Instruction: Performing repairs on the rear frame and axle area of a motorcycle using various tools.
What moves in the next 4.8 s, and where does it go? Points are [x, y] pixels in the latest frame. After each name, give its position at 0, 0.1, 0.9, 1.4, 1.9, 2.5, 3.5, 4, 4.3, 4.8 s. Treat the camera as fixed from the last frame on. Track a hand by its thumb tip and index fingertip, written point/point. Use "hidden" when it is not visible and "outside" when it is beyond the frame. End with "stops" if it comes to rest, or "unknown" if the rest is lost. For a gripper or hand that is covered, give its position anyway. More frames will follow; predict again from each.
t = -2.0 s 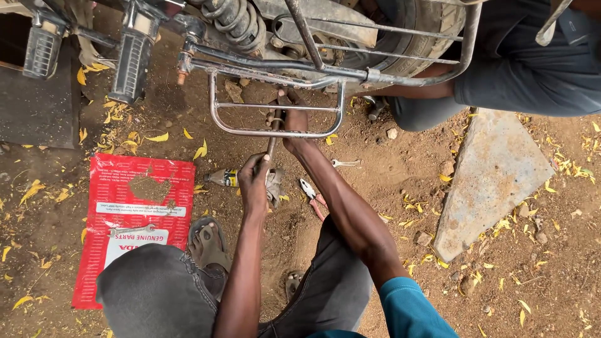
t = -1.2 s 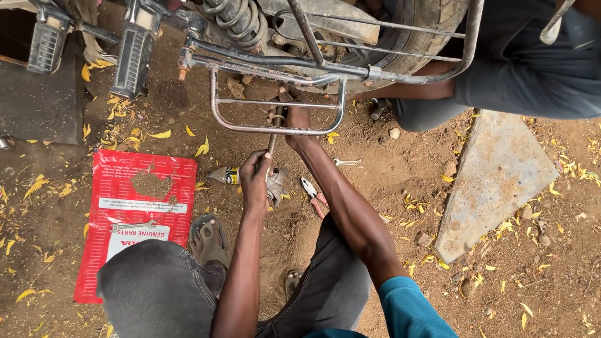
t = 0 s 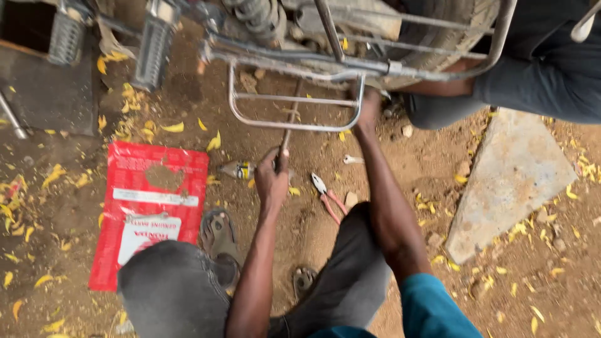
long steel axle rod: [289, 128] [292, 127] [291, 130] [291, 129] [297, 141] [294, 133] stops
left hand: [285, 154]/[284, 148] [286, 156]/[285, 150] [285, 161]/[285, 153] [285, 161]/[284, 149] [280, 159]/[290, 161] [285, 155]/[287, 164] stops
right hand: [353, 81]/[348, 86] [382, 64]/[388, 68] [362, 57]/[370, 45] [296, 128]/[291, 119] [306, 126]/[292, 132] [297, 123]/[290, 125] [293, 121]/[290, 122] [293, 125]/[302, 117] stops

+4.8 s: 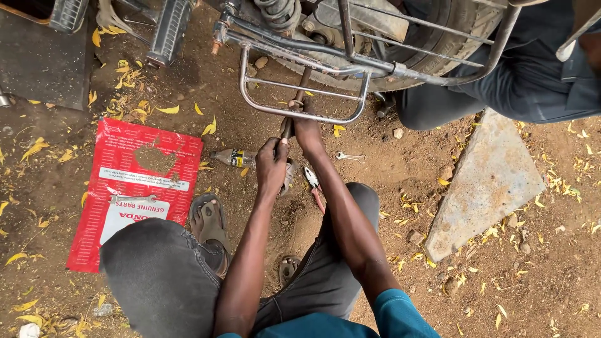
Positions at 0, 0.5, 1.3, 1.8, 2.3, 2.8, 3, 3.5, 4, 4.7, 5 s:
long steel axle rod: [294, 111] [293, 111] [294, 108] [297, 110] [295, 110] [297, 110] [295, 108] [306, 104] [306, 103] [301, 99] [296, 104]
left hand: [283, 145]/[287, 148] [283, 144]/[288, 147] [286, 142]/[290, 145] [289, 143]/[293, 147] [288, 143]/[292, 145] [288, 142]/[291, 146] [289, 140]/[292, 144] [295, 138]/[298, 142] [298, 137]/[300, 141] [294, 131]/[296, 136] [292, 132]/[291, 139]
right hand: [293, 104]/[300, 98] [293, 103]/[292, 103] [294, 102]/[291, 102] [296, 102]/[293, 103] [294, 104]/[290, 102] [303, 111]/[302, 101] [380, 71]/[379, 66] [371, 13]/[376, 9] outside [372, 14]/[372, 11] [372, 86]/[370, 82]

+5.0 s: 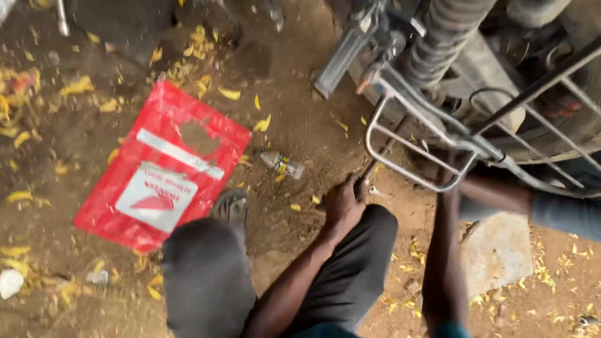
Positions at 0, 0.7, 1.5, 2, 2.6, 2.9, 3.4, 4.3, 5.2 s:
long steel axle rod: [380, 155] [381, 162] [401, 136] [408, 131] [403, 127] [391, 139] [389, 146] [377, 154] [362, 140]
left hand: [365, 180]/[359, 183] [367, 184]/[362, 188] [348, 202]/[347, 200] [368, 195]/[362, 189] [358, 195]/[355, 184] [355, 192]/[356, 188] [358, 187]/[358, 185] [375, 198]/[364, 175] [389, 50]/[402, 8]
right hand: [451, 168]/[449, 162] [360, 103]/[359, 84] [386, 74]/[376, 70] [399, 109]/[386, 108] [357, 73]/[349, 80] [359, 72]/[354, 82] [357, 95]/[355, 86] [360, 183]/[339, 172] [347, 151]/[334, 157]

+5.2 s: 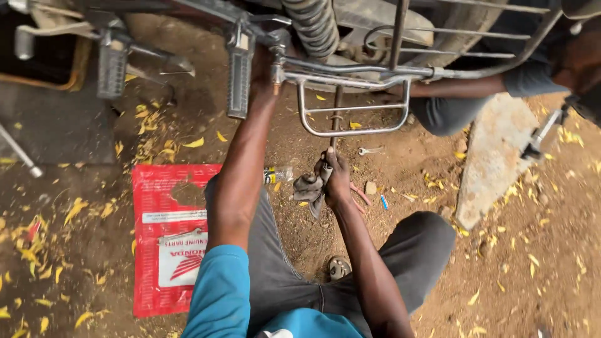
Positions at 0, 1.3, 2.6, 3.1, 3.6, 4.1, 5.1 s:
long steel axle rod: [335, 131] [343, 129] [349, 136] [350, 140] [348, 128] [345, 139] [341, 141]
dirty grey rag: [308, 189] [316, 184] [323, 193] [325, 195] [323, 183] [319, 193] [316, 194]
left hand: [306, 50]/[292, 12] [280, 36]/[297, 31] [266, 45]/[273, 32] [260, 49]/[276, 38] [259, 39]/[275, 30] [273, 41]/[273, 31] [294, 54]/[292, 48]
right hand: [330, 148]/[323, 159] [339, 146]/[329, 153] [344, 154]/[335, 161] [346, 159]/[337, 166] [343, 148]/[335, 157] [340, 157]/[333, 161] [336, 156]/[328, 164]

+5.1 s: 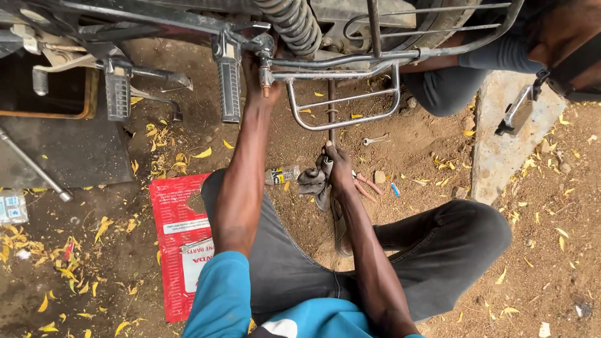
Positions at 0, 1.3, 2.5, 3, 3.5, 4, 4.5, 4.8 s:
long steel axle rod: [332, 127] [337, 133] [336, 130] [333, 131] [335, 144] [329, 134] [328, 132] [325, 125]
dirty grey rag: [315, 183] [323, 180] [329, 163] [325, 169] [306, 159] hidden hidden hidden
left hand: [269, 47]/[267, 41] [324, 182]/[314, 180] [327, 164]/[333, 159] [323, 169]/[328, 159] [306, 151]/[295, 151] [337, 151]/[336, 162] [336, 149]/[335, 159] [332, 148]/[334, 158]
right hand: [328, 143]/[323, 152] [336, 151]/[328, 153] [339, 151]/[332, 150] [334, 145]/[328, 149] [337, 141]/[332, 140] [339, 137]/[335, 131] [379, 100]/[375, 103] [381, 96]/[377, 97]

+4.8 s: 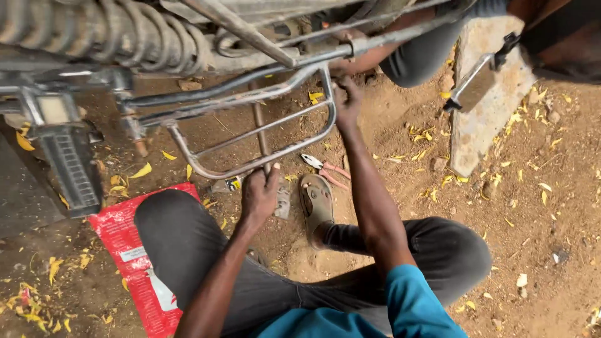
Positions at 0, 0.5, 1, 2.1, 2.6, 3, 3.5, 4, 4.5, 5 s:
long steel axle rod: [263, 143] [263, 138] [264, 144] [268, 150] [267, 160] [265, 164] [257, 155] [256, 152] [255, 157] [260, 148]
ball-peen hammer with steel handle: hidden hidden hidden [358, 202] [357, 267] [328, 257] [333, 209] [328, 234] [331, 209] [325, 228]
left hand: [274, 171]/[279, 181] [275, 166]/[276, 181] [276, 166]/[275, 185] [280, 167]/[272, 182] [278, 170]/[273, 165] [274, 167]/[267, 167] [265, 161]/[265, 164] [266, 161]/[267, 164] [265, 163]/[265, 171] [269, 157]/[267, 165]
right hand: [333, 84]/[328, 85] [325, 51]/[326, 33] [319, 61]/[325, 50] [380, 209]/[376, 201] [352, 275]/[354, 273] [307, 268]/[288, 248] [308, 207]/[300, 200] [308, 247]/[289, 239] [298, 237]/[301, 231] [306, 236]/[279, 229]

